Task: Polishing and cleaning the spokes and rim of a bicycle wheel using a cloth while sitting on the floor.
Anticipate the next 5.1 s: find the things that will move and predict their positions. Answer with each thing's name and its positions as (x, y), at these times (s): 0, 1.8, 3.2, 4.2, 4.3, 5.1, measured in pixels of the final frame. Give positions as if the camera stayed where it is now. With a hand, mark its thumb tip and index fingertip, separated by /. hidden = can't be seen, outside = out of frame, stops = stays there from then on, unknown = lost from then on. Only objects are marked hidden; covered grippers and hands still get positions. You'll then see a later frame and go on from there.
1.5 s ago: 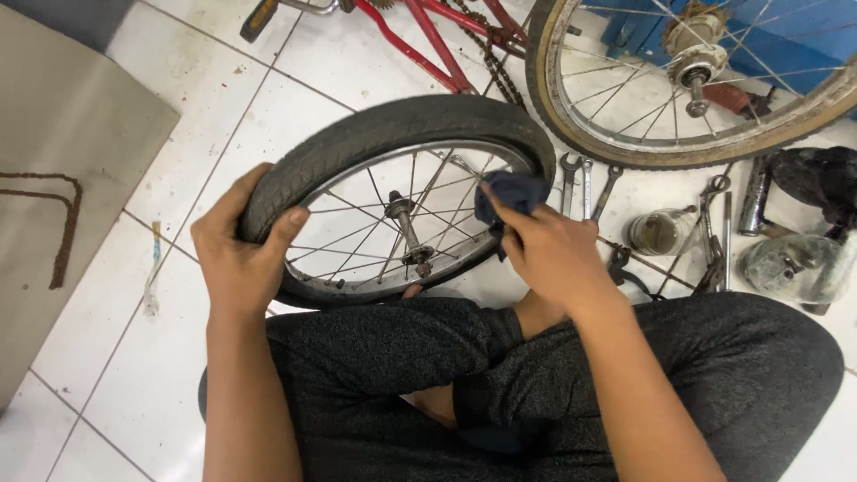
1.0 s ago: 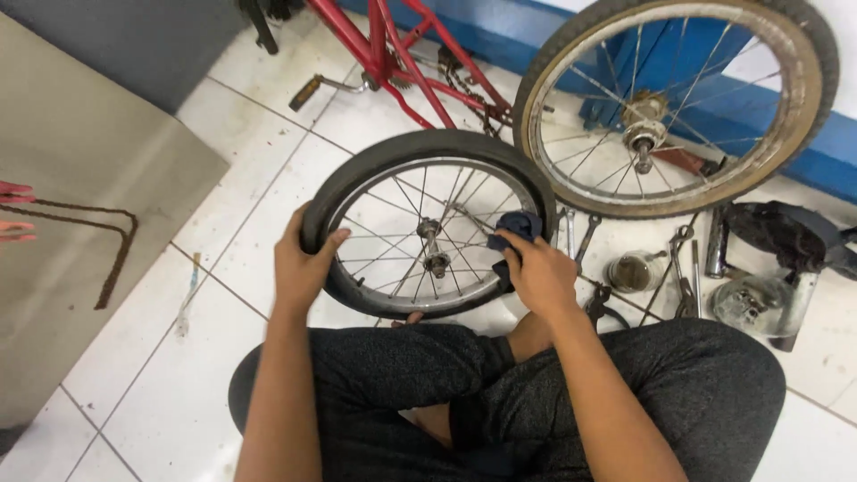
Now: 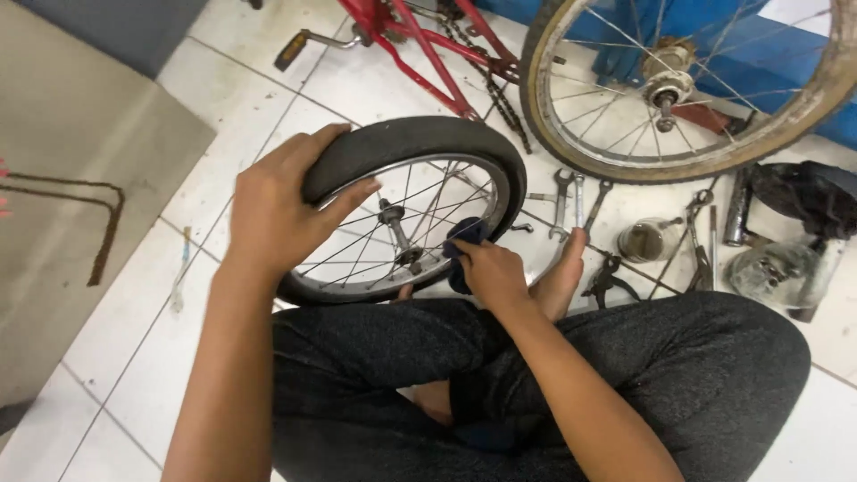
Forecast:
small bicycle wheel with black tire: (399, 214) (388, 180) (377, 179) (362, 182) stops
dark blue cloth: (465, 244) (473, 216) (474, 236) (464, 228) (449, 246) (435, 255)
left hand: (372, 184)/(344, 127) (299, 197)/(260, 165) (283, 186)/(245, 165) (303, 181)/(257, 145) (326, 166)/(285, 113) (299, 159)/(268, 123)
right hand: (466, 254)/(453, 240) (461, 237)/(463, 217) (438, 266)/(465, 242) (440, 244)/(444, 232) (438, 253)/(440, 252) (445, 280)/(432, 263)

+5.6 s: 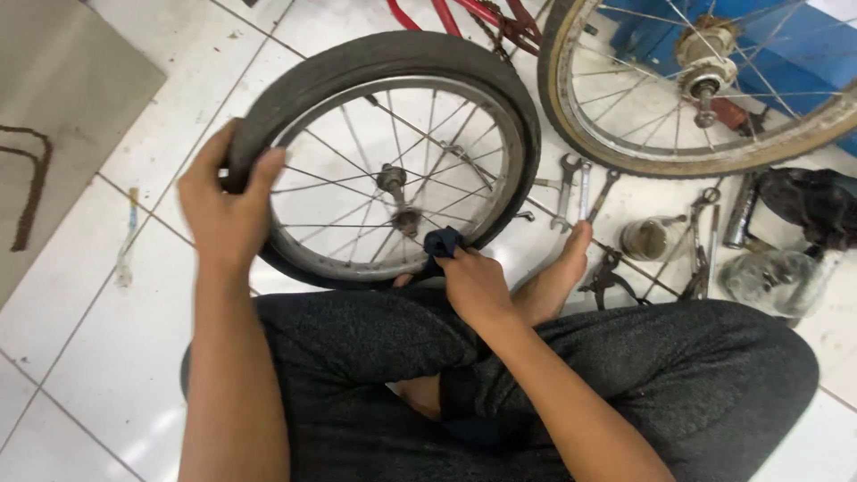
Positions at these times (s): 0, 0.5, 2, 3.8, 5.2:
small bicycle wheel with black tire: (384, 163) (412, 172) (393, 158) (405, 157) (424, 171)
dark blue cloth: (442, 245) (445, 241) (464, 226) (502, 216) (498, 229)
left hand: (264, 144)/(243, 122) (334, 154)/(283, 117) (300, 123)/(250, 108) (306, 126)/(260, 108) (320, 151)/(289, 124)
right hand: (450, 269)/(438, 262) (449, 265)/(435, 258) (474, 257)/(459, 240) (480, 255)/(485, 243) (477, 268)/(487, 248)

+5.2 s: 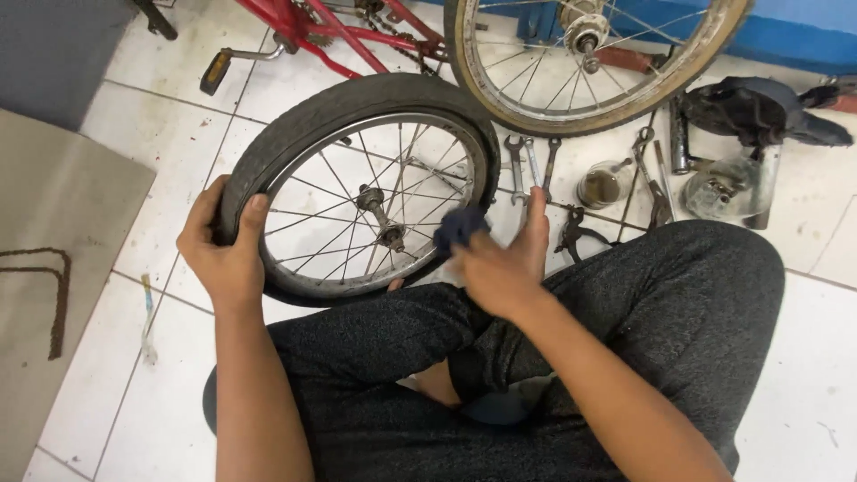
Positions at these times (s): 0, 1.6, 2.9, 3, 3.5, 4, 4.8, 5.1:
small bicycle wheel with black tire: (362, 191) (357, 178) (352, 181) (353, 183) (351, 184) (344, 184) (347, 187) (350, 189)
dark blue cloth: (461, 229) (466, 241) (448, 215) (456, 188) (459, 203) (456, 225) (466, 180) (464, 202)
left hand: (265, 196)/(238, 183) (255, 182)/(236, 174) (252, 184)/(231, 175) (254, 184)/(232, 175) (249, 185)/(223, 176) (242, 184)/(222, 176) (250, 189)/(229, 180) (256, 189)/(234, 178)
right hand: (450, 268)/(457, 249) (444, 269)/(455, 274) (430, 245)/(440, 226) (434, 226)/(443, 199) (441, 236)/(459, 216) (432, 256)/(447, 237) (430, 224)/(451, 194) (429, 245)/(446, 218)

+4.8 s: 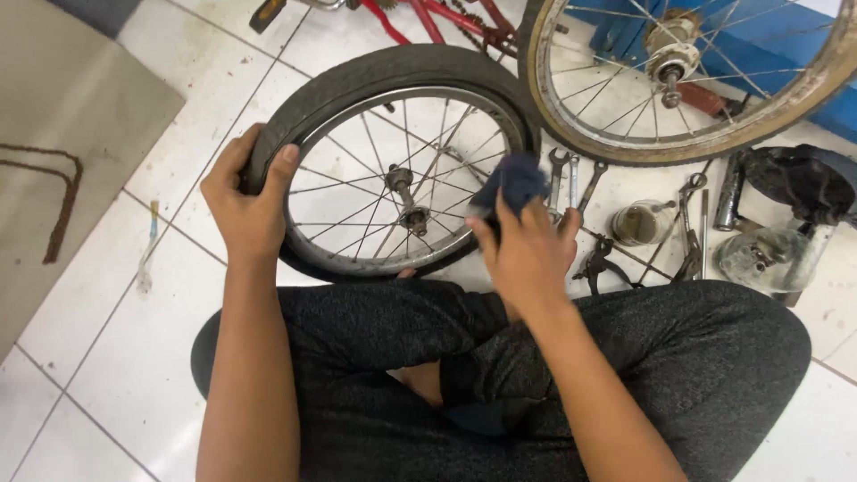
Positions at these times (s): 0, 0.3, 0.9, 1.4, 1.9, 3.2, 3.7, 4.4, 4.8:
small bicycle wheel with black tire: (392, 167) (395, 170) (399, 167) (393, 170) (390, 169) (395, 164) (400, 164) (404, 159) (435, 180)
dark blue cloth: (513, 185) (501, 205) (462, 218) (479, 216) (482, 216) (458, 225) (455, 226) (493, 211) (516, 191)
left hand: (294, 148)/(272, 134) (300, 149)/(278, 133) (304, 153)/(282, 135) (295, 150)/(278, 134) (291, 148)/(271, 132) (296, 144)/(276, 131) (300, 143)/(282, 131) (303, 141)/(283, 126) (345, 175)/(320, 144)
right hand: (466, 222)/(492, 195) (456, 242)/(478, 217) (430, 274)/(433, 234) (431, 255)/(442, 206) (426, 263)/(441, 210) (424, 279)/(441, 213) (420, 281)/(438, 212) (456, 241)/(498, 197) (447, 264)/(504, 177)

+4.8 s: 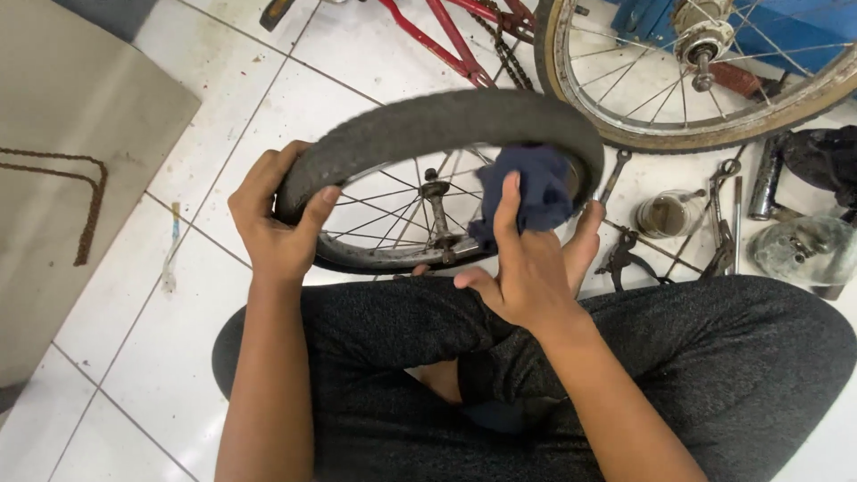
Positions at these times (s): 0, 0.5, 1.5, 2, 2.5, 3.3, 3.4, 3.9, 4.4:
small bicycle wheel with black tire: (438, 183) (427, 176) (380, 161) (345, 180) (337, 186) (354, 167) (361, 168) (365, 184) (357, 185)
dark blue cloth: (526, 191) (490, 223) (593, 205) (542, 242) stops
left hand: (340, 181)/(314, 148) (327, 170)/(305, 144) (262, 163)/(245, 144) (221, 184)/(220, 178) (205, 193)/(214, 191) (235, 164)/(233, 148) (246, 158)/(240, 144) (253, 173)/(241, 156) (242, 178)/(235, 163)
right hand: (452, 273)/(512, 178) (459, 302)/(491, 200) (554, 229)/(564, 185) (643, 237)/(646, 243) (640, 236)/(639, 236) (643, 217)/(649, 222) (644, 216)/(651, 222) (648, 226)/(649, 204) (628, 239)/(627, 218)

